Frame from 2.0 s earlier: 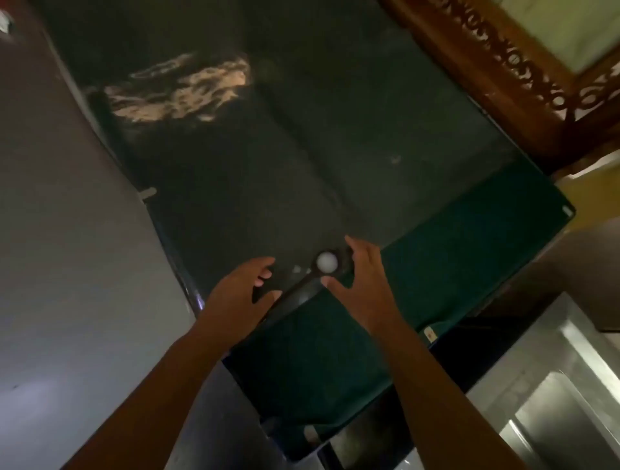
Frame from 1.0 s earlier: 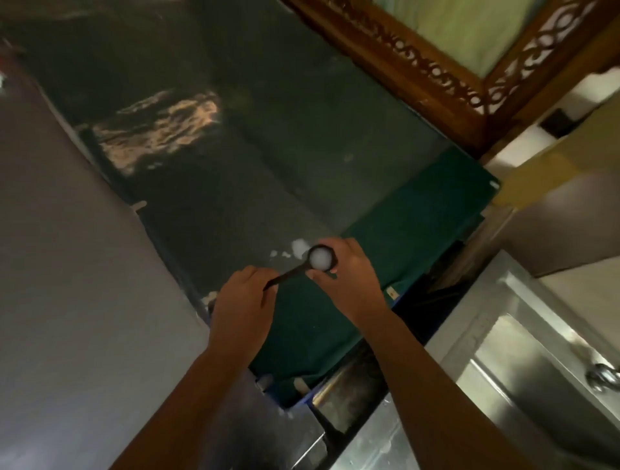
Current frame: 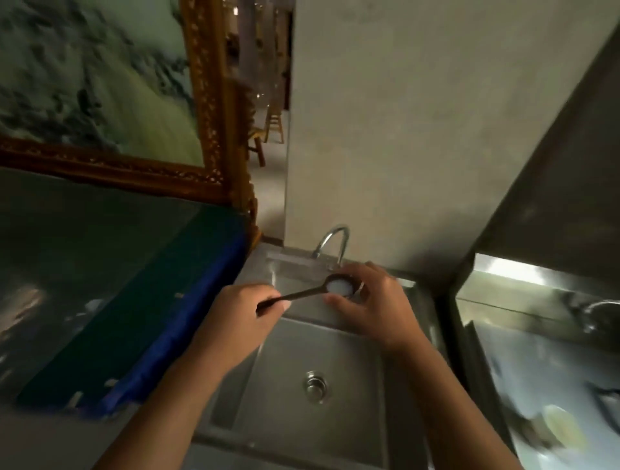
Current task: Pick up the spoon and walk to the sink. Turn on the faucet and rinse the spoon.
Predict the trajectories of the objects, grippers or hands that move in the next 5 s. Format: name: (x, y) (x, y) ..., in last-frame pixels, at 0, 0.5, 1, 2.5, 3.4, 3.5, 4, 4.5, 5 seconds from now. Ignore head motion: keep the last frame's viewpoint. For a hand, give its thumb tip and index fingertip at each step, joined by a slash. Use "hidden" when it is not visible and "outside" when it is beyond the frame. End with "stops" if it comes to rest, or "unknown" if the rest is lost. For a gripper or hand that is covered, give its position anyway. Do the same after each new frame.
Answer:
black long-handled measuring spoon: (294, 296) (375, 306) (332, 281) (291, 292) (292, 289) (292, 288) (291, 285) (290, 283) (290, 279)
chrome faucet handle: (330, 266) (330, 266) (330, 266) (333, 264) (329, 258) (328, 257) (326, 252) stops
left hand: (286, 303)/(283, 305) (369, 309)/(358, 316) (328, 286)/(325, 286) (311, 292)/(312, 289) (312, 286)/(313, 284) (312, 284)/(313, 282) (311, 283)/(312, 280) (311, 282)/(310, 280) (311, 277)/(312, 276)
right hand: (325, 298)/(334, 279) (410, 319)/(423, 303) (361, 292)/(374, 275) (331, 260)/(344, 257) (328, 259)/(329, 260) (328, 257)/(329, 260) (326, 270)/(332, 268) (314, 271)/(311, 281) (317, 285)/(314, 288)

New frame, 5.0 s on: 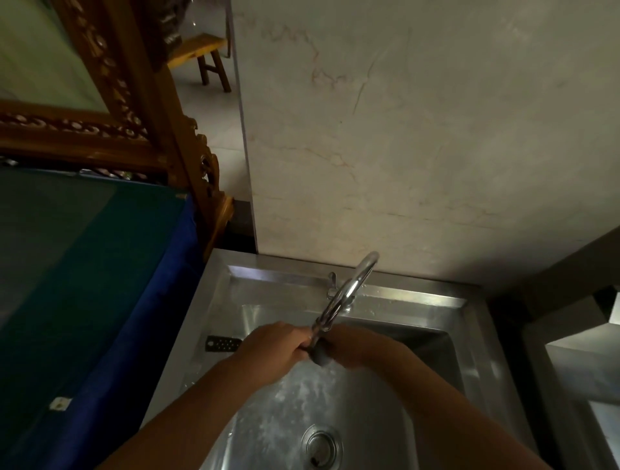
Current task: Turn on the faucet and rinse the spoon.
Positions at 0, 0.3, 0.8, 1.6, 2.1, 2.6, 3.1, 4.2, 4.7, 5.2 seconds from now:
black long-handled measuring spoon: (271, 347) (273, 355) (264, 377) (297, 376) (323, 358) (320, 360) (321, 357) (279, 371) (273, 339) (280, 377)
left hand: (309, 348)/(310, 343) (305, 343)/(302, 348) (296, 336)/(293, 363) (317, 329)/(327, 348) (307, 321)/(318, 314) (294, 298)/(319, 313) (289, 284)/(315, 295) (304, 348)/(305, 371) (311, 337)/(282, 352) (305, 352)/(302, 391)
right hand: (319, 350)/(315, 358) (318, 324)/(309, 330) (300, 342)/(294, 358) (321, 333)/(304, 336) (318, 331)/(308, 346) (305, 328)/(297, 343) (335, 390)/(330, 414) (317, 339)/(311, 344) (319, 325)/(316, 327) (307, 350)/(297, 350)

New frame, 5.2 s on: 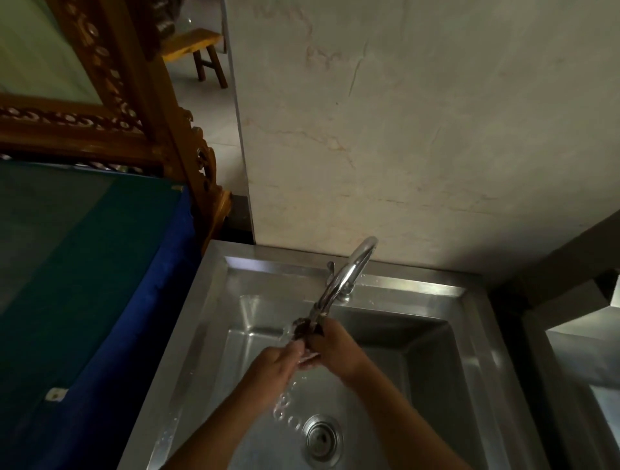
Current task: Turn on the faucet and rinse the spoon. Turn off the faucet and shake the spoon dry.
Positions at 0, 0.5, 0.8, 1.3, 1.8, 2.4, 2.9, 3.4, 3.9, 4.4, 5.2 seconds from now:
black long-handled measuring spoon: (279, 364) (270, 357) (271, 369) (266, 365) (261, 366) (288, 444) outside outside hidden outside outside
left hand: (304, 339)/(301, 378) (310, 344)/(279, 364) (308, 352)/(282, 375) (304, 346)/(278, 368) (302, 345)/(272, 369) (302, 394)/(310, 418) (303, 456)/(341, 460) outside/(322, 462) unknown
right hand: (306, 337)/(296, 337) (339, 304)/(336, 308) (327, 286)/(327, 268) (325, 290)/(329, 263) (323, 307)/(326, 279) (305, 455)/outside outside outside unknown

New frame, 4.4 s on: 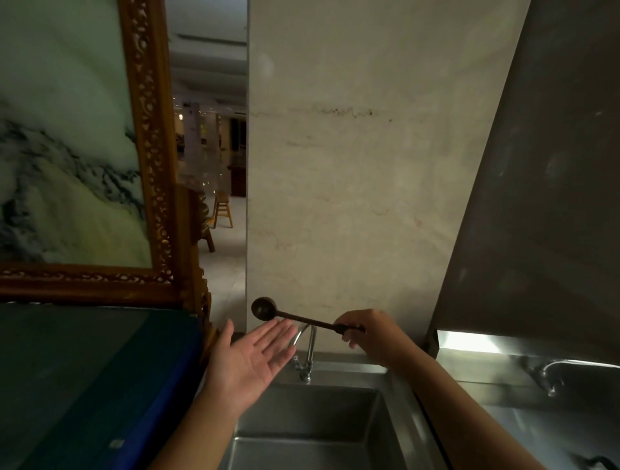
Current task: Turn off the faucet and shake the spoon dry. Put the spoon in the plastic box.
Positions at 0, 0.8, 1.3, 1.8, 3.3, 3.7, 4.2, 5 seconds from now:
black long-handled measuring spoon: (310, 321) (299, 326) (243, 410) outside hidden hidden hidden hidden
left hand: (234, 317)/(277, 321) (236, 322)/(272, 322) (228, 405)/(232, 403) outside unknown
right hand: (345, 330)/(335, 329) (335, 341)/(327, 342) (278, 427)/(269, 417) outside unknown

